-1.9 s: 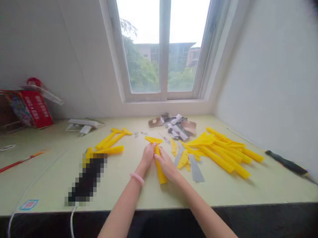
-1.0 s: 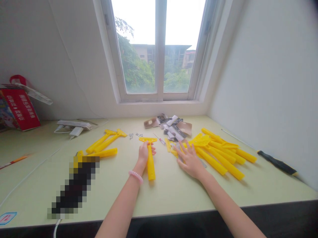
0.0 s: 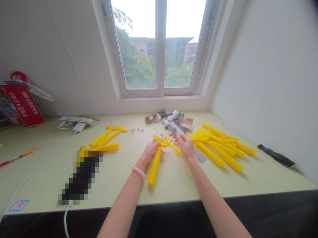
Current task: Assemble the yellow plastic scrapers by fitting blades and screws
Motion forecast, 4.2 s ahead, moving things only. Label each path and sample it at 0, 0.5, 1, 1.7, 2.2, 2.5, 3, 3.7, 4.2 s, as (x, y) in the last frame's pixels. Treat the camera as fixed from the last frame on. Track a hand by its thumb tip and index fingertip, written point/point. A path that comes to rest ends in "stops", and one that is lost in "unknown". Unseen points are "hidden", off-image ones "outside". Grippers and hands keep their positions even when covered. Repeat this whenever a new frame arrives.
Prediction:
yellow plastic scraper handle: (156, 163) (155, 166) (154, 167) (152, 167) (152, 168) (152, 168) (153, 168) (153, 169) (155, 172)
gray metal scraper blade: (173, 133) (167, 137) (161, 139) (160, 140) (160, 140) (160, 141) (161, 141) stops
left hand: (161, 142)/(162, 142) (163, 144)/(165, 143) (163, 143)/(165, 142) (159, 140)/(161, 142) (159, 140)/(160, 142) (158, 140)/(159, 143) (160, 141)/(160, 145) (160, 142)/(160, 145) (162, 145)/(161, 150)
right hand: (177, 136)/(174, 138) (174, 140)/(172, 138) (169, 145)/(165, 142) (168, 145)/(166, 140) (166, 145)/(167, 149) (167, 145)/(167, 148) (167, 146)/(169, 149) (165, 146)/(165, 149) (165, 147)/(166, 149)

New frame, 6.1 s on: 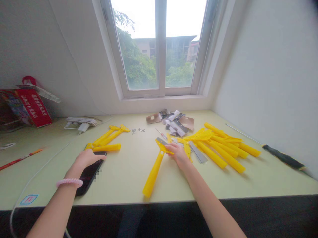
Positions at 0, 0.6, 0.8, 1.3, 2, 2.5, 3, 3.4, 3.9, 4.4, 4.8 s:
left hand: (106, 153)/(98, 156) (115, 147)/(107, 144) (148, 141)/(150, 141) (160, 142)/(161, 146) (159, 143)/(159, 148) (121, 151)/(111, 147) unknown

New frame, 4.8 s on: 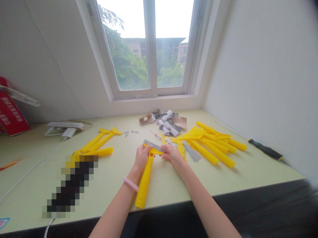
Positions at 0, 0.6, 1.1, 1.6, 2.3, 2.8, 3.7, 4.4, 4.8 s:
yellow plastic blade clamp plate: (181, 149) (181, 149) (181, 149) (179, 145) (169, 134) (170, 137) (159, 147) (155, 149) (154, 149)
right hand: (161, 146)/(159, 149) (159, 149)/(160, 153) (159, 149)/(159, 153) (181, 149)/(181, 148) (171, 138)/(170, 135) (169, 139)/(166, 138) (161, 148)/(158, 148) (160, 149)/(157, 150) (159, 148)/(156, 150)

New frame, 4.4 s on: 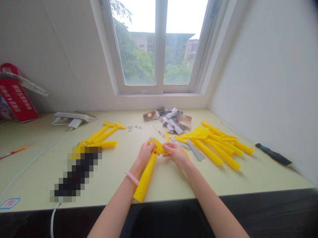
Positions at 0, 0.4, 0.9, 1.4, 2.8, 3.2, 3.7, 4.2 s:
left hand: (157, 145)/(158, 145) (157, 145)/(157, 145) (150, 140)/(154, 144) (150, 143)/(152, 145) (157, 145)/(160, 147) stops

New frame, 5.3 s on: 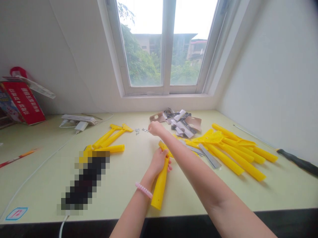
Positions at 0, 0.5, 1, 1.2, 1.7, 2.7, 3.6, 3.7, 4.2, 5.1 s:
yellow plastic blade clamp plate: (164, 147) (166, 149) (169, 150) (170, 150) (173, 154) (171, 152) (168, 149) (167, 149) (165, 147) (167, 149)
right hand: (151, 131)/(149, 131) (149, 131)/(146, 130) (150, 135)/(147, 134) (152, 135)/(151, 135) (169, 148)/(168, 148) (173, 143)/(171, 142) (152, 132)/(148, 131) (152, 132)/(149, 132) (153, 131)/(151, 130) (171, 142)/(169, 143)

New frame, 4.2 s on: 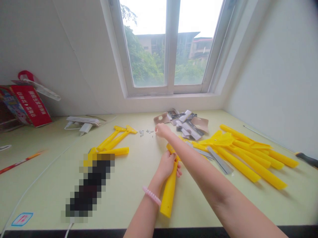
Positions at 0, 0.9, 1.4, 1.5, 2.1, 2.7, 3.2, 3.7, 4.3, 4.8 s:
right hand: (157, 133)/(156, 132) (178, 145)/(176, 146) (183, 157)/(180, 158) (183, 157)/(180, 158) (183, 159)/(181, 155) (183, 158)/(183, 152) (182, 157)/(185, 152) (182, 144)/(180, 142) (155, 137)/(151, 135) (154, 137)/(151, 140)

